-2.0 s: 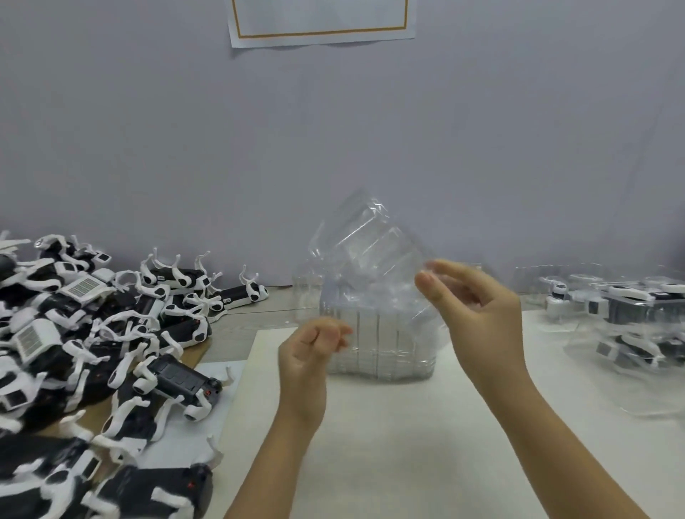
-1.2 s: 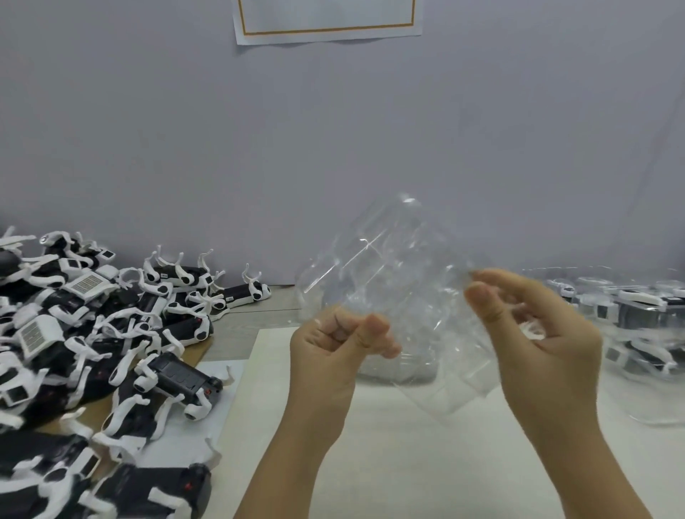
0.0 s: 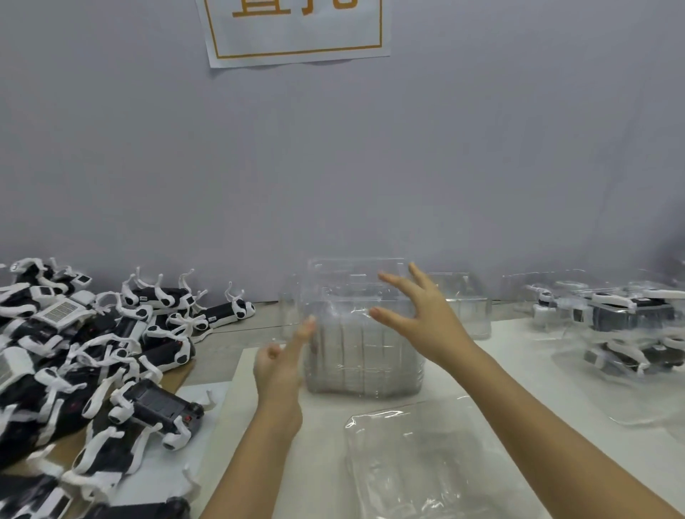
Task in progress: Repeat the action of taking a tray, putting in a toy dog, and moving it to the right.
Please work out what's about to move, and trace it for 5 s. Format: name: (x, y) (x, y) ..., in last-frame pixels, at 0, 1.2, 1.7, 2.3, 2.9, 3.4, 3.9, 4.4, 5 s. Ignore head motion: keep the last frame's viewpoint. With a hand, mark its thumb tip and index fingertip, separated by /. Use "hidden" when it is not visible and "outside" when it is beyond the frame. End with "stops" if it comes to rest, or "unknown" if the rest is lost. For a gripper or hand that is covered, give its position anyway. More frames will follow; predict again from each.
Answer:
clear plastic tray: (420, 462) (420, 462) (420, 462) (420, 462) (359, 491) (370, 475) (386, 485) (388, 485) (404, 429)
clear plastic tray: (356, 294) (360, 317) stops
black and white toy dog: (161, 408) (165, 415) (176, 330) (411, 392) (504, 395) (406, 408) (379, 452) (378, 468) (403, 424)
left hand: (320, 315)/(296, 338) (169, 433)/(191, 373) (175, 306)/(240, 320) (370, 452)/(365, 389) outside (343, 518)/(306, 400) outside/(314, 431) (334, 469)/(287, 396) (382, 428)/(328, 361)
right hand: (366, 310)/(377, 263) (345, 477)/(318, 450) (466, 421)/(462, 379) (413, 443)/(407, 394) (511, 418)/(491, 390) (416, 413)/(403, 370) (392, 457)/(359, 432) (387, 432)/(377, 384) (451, 435)/(469, 377)

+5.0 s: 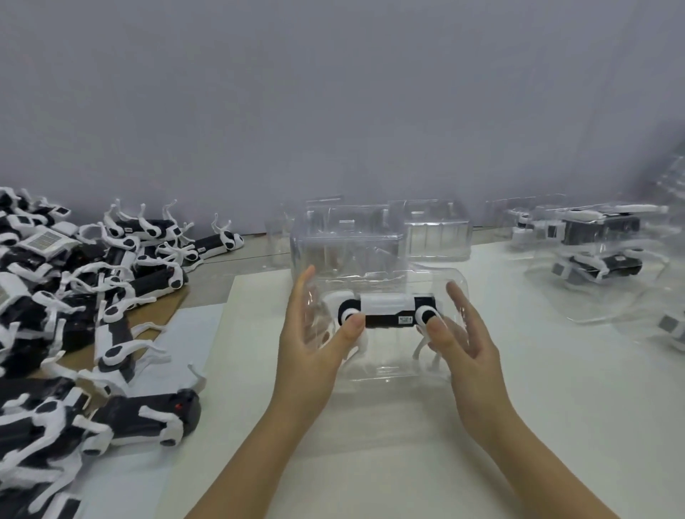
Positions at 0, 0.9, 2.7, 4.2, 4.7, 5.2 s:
clear plastic tray: (385, 326) (449, 343) (603, 265) outside outside hidden
black and white toy dog: (383, 310) (408, 333) (646, 251) outside outside hidden
left hand: (365, 316)/(315, 262) (417, 366)/(404, 299) (584, 270)/(497, 197) outside outside/(659, 265) (323, 272)/(291, 254)
right hand: (426, 322)/(445, 278) (393, 345)/(363, 376) outside outside outside (587, 258)/(626, 233)

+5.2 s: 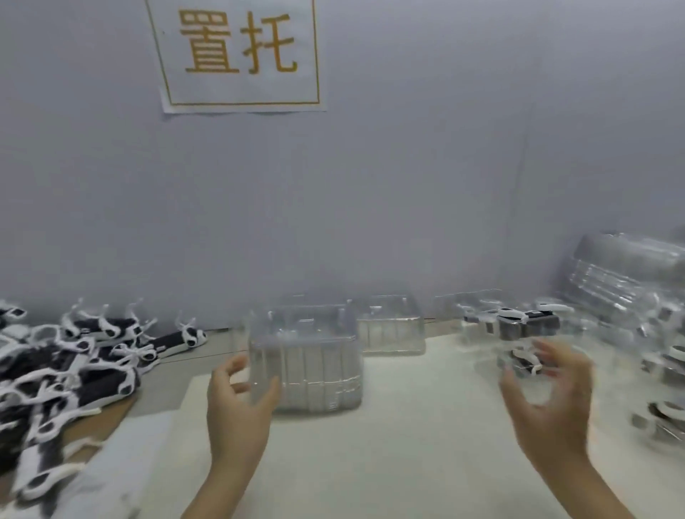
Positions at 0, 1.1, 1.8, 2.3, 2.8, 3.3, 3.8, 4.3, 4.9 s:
clear plastic tray: (305, 337) (309, 335) (353, 409) (338, 467) (338, 467) (338, 467) (338, 467) (333, 487) (386, 480)
black and white toy dog: hidden outside outside outside hidden hidden hidden (416, 350) (409, 367)
left hand: (279, 377)/(248, 360) (312, 384)/(259, 360) (258, 387)/(232, 364) unknown
right hand: (505, 364)/(533, 340) (283, 342)/(319, 337) (329, 472)/(357, 445) unknown

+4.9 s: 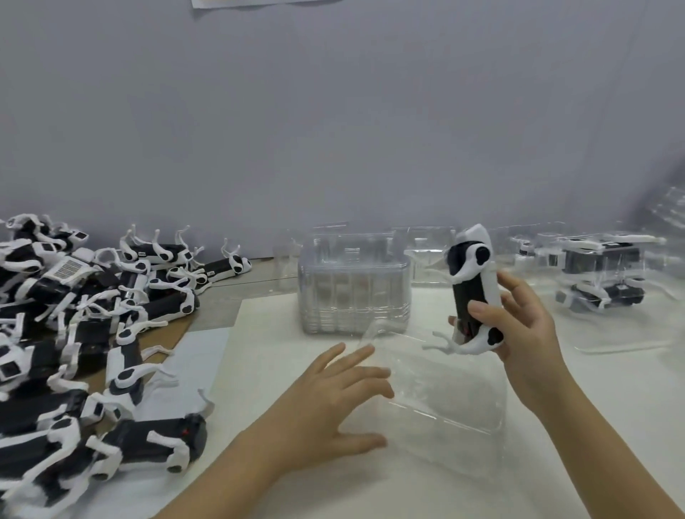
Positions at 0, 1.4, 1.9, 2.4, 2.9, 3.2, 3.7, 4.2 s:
clear plastic tray: (433, 396) (384, 419) (387, 406) (385, 359) (403, 322) (398, 327) (383, 321) (440, 319)
black and white toy dog: (474, 289) (371, 383) (383, 385) (387, 351) (396, 319) (380, 320) (386, 313) (415, 304)
left hand: (388, 439)/(392, 396) (356, 432)/(337, 338) (351, 378)/(332, 350) (366, 352)/(326, 296) (334, 287)/(312, 245) (396, 342)/(379, 312) (384, 344)/(375, 306) (410, 336)/(392, 305)
right hand: (473, 309)/(476, 266) (373, 372)/(364, 356) (425, 341)/(441, 318) (430, 361)/(451, 301) (419, 336)/(373, 346) (389, 336)/(350, 353) (407, 329)/(370, 337) unknown

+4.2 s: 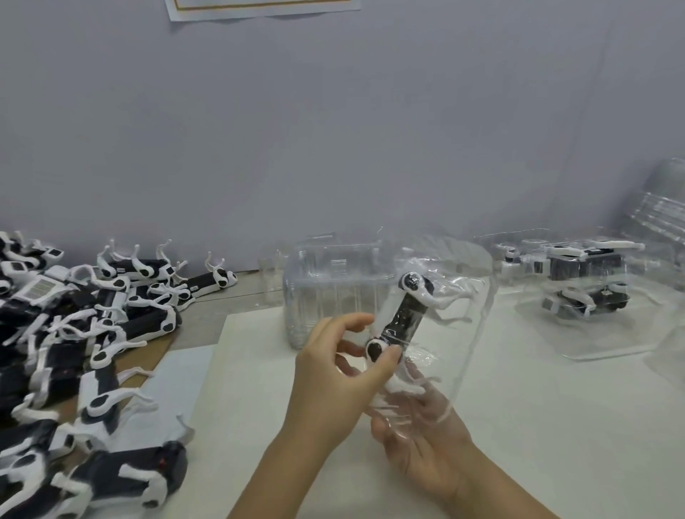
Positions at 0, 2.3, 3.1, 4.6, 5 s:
clear plastic tray: (428, 332) (398, 324) (684, 424) outside hidden
black and white toy dog: (401, 319) (396, 324) (680, 400) outside hidden
left hand: (397, 353)/(379, 320) (356, 353)/(290, 272) outside/(546, 353) (316, 287)/(282, 262) (342, 333)/(292, 295)

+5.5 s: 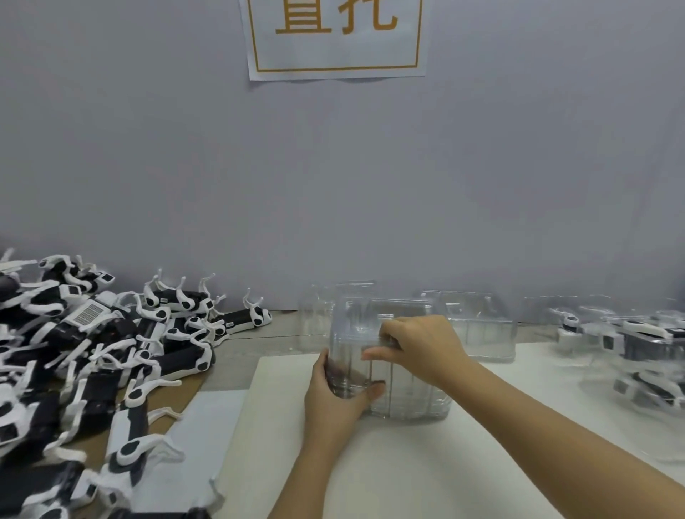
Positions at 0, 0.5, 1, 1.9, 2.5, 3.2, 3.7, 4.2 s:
stack of clear plastic trays: (387, 360) (388, 359) (380, 345) (425, 362) (411, 367) (380, 359) (382, 369) (438, 382)
clear plastic tray: hidden hidden hidden (464, 363) (487, 364) (567, 360) (562, 353) (478, 307)
left hand: (386, 388)/(332, 353) (391, 403)/(347, 362) (378, 358)/(348, 363) (418, 354)/(400, 348) (407, 356)/(372, 332) (365, 356)/(351, 339) (347, 368)/(369, 386) (471, 356)/(458, 334)
right hand: (364, 357)/(389, 342) (371, 391)/(384, 338) (364, 348)/(396, 319) (420, 374)/(456, 336) (452, 375)/(486, 340) (512, 367)/(558, 344) (517, 365)/(556, 321) (464, 391)/(515, 286)

